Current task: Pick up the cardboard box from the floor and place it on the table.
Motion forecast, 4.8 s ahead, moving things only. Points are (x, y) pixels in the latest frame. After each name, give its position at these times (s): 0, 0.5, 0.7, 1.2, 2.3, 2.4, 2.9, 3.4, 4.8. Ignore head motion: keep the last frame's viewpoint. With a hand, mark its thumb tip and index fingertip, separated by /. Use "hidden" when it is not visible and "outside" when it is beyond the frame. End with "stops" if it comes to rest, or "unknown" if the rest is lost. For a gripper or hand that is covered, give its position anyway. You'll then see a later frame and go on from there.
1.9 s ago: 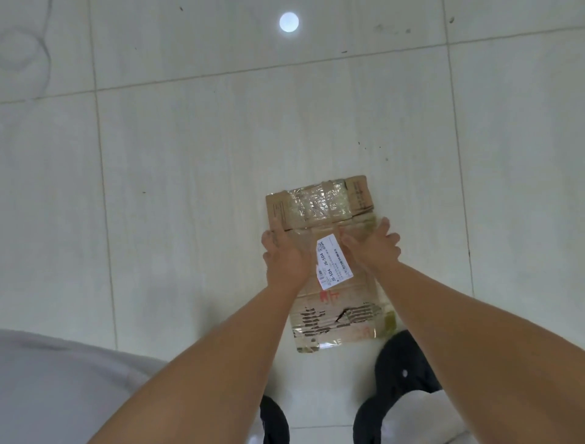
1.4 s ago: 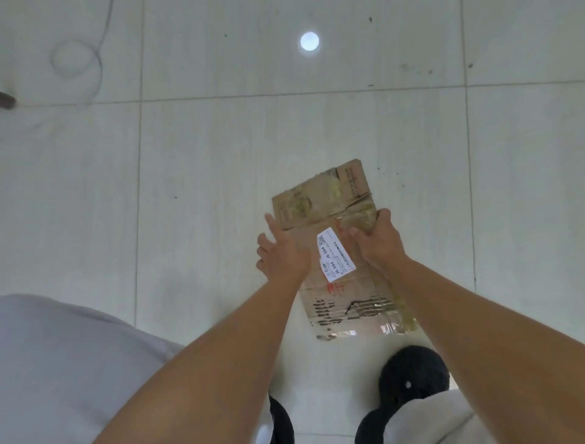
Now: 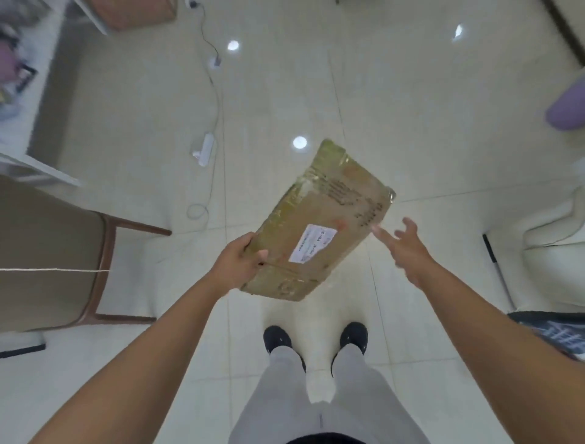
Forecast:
brown cardboard box with white label: (317, 224) (329, 184) (336, 177) (327, 139) outside outside outside outside outside
left hand: (266, 251)/(267, 246) (300, 228)/(259, 195) (308, 218)/(271, 175) (304, 190)/(291, 154) (284, 14)/outside (287, 0)/outside outside outside outside
right hand: (372, 222)/(403, 215) (366, 202)/(384, 183) (364, 205)/(401, 160) (340, 190)/(359, 143) (316, 16)/outside outside outside outside outside

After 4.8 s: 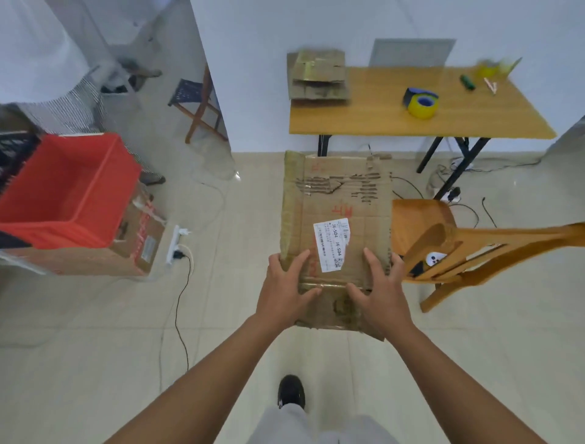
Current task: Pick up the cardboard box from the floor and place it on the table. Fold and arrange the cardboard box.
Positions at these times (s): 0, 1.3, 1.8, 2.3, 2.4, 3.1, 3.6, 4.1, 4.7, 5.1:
brown cardboard box with white label: (336, 242) (370, 77) (377, 45) (398, 40) (406, 44) (414, 53) (419, 47) (440, 28) (413, 60) (412, 60)
left hand: (319, 288)/(303, 248) (358, 98)/(352, 77) (365, 63)/(361, 45) (389, 56)/(383, 40) (399, 58)/(391, 43) (409, 67)/(400, 56) (405, 67)/(400, 46) (408, 51)/(419, 21) (401, 45)/(406, 41) (406, 42)/(407, 39)
right hand: (347, 284)/(367, 248) (373, 97)/(388, 83) (382, 62)/(395, 51) (405, 55)/(413, 47) (415, 57)/(421, 50) (429, 62)/(430, 55) (427, 62)/(429, 52) (438, 58)/(438, 44) (432, 54)/(438, 42) (428, 51)/(433, 40)

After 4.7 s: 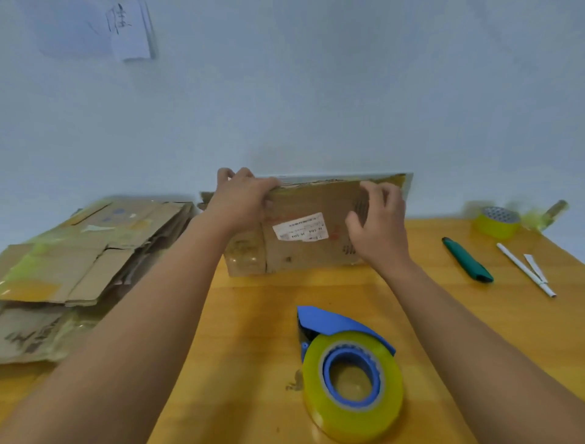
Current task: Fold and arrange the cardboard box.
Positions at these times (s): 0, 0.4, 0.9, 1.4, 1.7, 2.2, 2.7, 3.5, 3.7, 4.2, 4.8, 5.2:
brown cardboard box with white label: (306, 226) (305, 226) (314, 230) (327, 232) (327, 228) (317, 211) (317, 222) (309, 198) (307, 199) (308, 211) (302, 239) (300, 238)
left hand: (266, 193)/(281, 183) (272, 189)/(284, 178) (280, 206)/(224, 165) (286, 215)/(242, 169) (292, 213)/(241, 169) (211, 179)/(249, 183) (253, 204)/(256, 199) (273, 245)/(249, 200) (263, 226)/(252, 203) (232, 207)/(254, 203) (230, 227)/(242, 228) (225, 195)/(245, 213)
right hand: (353, 212)/(362, 185) (341, 204)/(351, 178) (356, 198)/(363, 193) (377, 211)/(421, 190) (373, 207)/(406, 191) (418, 189)/(385, 199) (387, 199)/(373, 205) (369, 224)/(373, 209) (363, 236)/(372, 216) (358, 219)/(364, 229) (349, 234)/(362, 221) (348, 248)/(354, 234)

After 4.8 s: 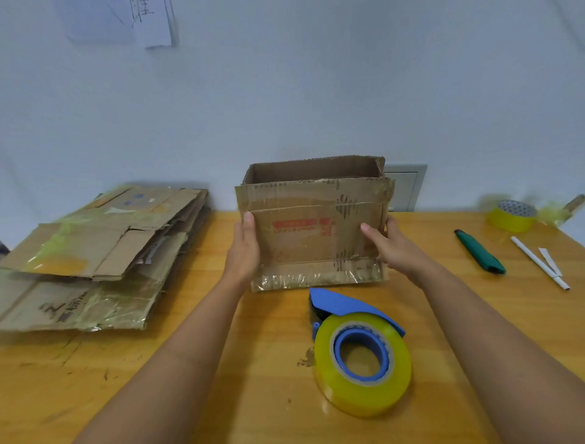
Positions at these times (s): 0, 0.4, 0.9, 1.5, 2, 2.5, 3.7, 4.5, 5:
brown cardboard box with white label: (315, 225) (314, 224) (317, 223) (317, 224) (318, 226) (318, 234) (319, 245) (305, 251) (331, 286)
blue tape dispenser with yellow roll: (359, 351) (359, 351) (359, 351) (359, 351) (359, 351) (359, 351) (359, 351) (358, 329) (337, 204)
left hand: (247, 211)/(256, 213) (243, 179)/(260, 199) (262, 183)/(262, 190) (258, 186)/(240, 175) (268, 193)/(263, 157) (302, 219)/(281, 190) (289, 230)/(285, 210) (280, 237)/(276, 217) (290, 256)/(296, 232)
right hand: (362, 222)/(375, 210) (360, 236)/(367, 223) (371, 185)/(366, 186) (382, 189)/(391, 185) (384, 203)/(401, 173) (359, 211)/(373, 197) (360, 222)/(382, 196) (359, 314)/(356, 293) (344, 194)/(353, 174)

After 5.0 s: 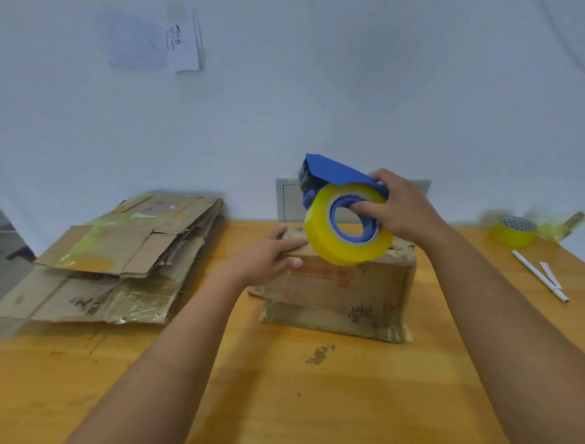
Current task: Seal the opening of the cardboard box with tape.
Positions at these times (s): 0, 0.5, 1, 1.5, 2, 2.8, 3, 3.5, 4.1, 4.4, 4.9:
blue tape dispenser with yellow roll: (346, 211) (343, 204) (339, 212) (333, 210) (334, 210) (336, 210) (336, 210) (331, 211) (328, 216) (327, 216) (317, 213)
left hand: (300, 260)/(306, 238) (304, 262)/(300, 228) (305, 262)/(290, 221) (306, 261)/(294, 225) (274, 211)/(278, 208) (256, 203)/(263, 213) (260, 218)/(267, 227) (258, 232)/(262, 233) (268, 249)/(266, 253) (283, 240)/(274, 227) (288, 243)/(283, 218)
right hand: (351, 203)/(359, 186) (348, 194)/(355, 174) (352, 210)/(353, 179) (347, 208)/(341, 178) (344, 181)/(338, 174) (344, 183)/(339, 172) (341, 183)/(340, 170) (322, 180)/(325, 167) (319, 182)/(323, 172) (319, 181)/(324, 172) (308, 178)/(318, 176)

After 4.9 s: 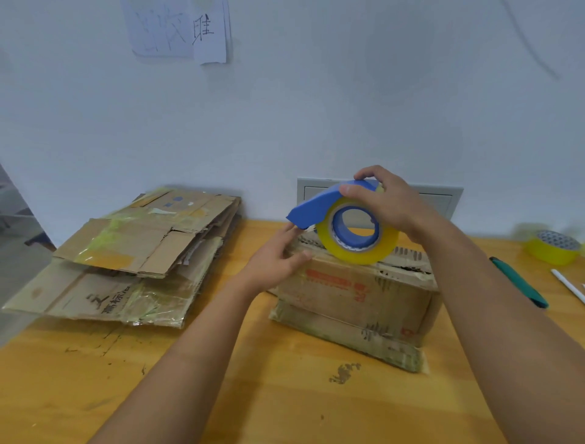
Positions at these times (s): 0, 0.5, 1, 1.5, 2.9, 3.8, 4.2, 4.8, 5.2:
brown cardboard box with white label: (355, 298) (358, 297) (360, 298) (360, 297) (345, 281) (343, 278) (327, 265) stops
blue tape dispenser with yellow roll: (350, 222) (367, 225) (401, 234) (395, 233) (431, 232) (429, 238) (456, 258) (457, 259) (453, 285)
left hand: (315, 251)/(309, 223) (321, 255)/(310, 227) (322, 257)/(321, 232) (335, 273)/(328, 246) (372, 275)/(345, 234) (373, 268)/(350, 238) (355, 265)/(339, 228) (376, 268)/(373, 237) (381, 270)/(372, 244)
right hand: (342, 184)/(351, 181) (359, 190)/(362, 184) (390, 198)/(391, 188) (381, 196)/(385, 189) (417, 193)/(421, 185) (418, 200)/(422, 193) (446, 220)/(450, 211) (457, 221)/(459, 209) (468, 261)/(470, 244)

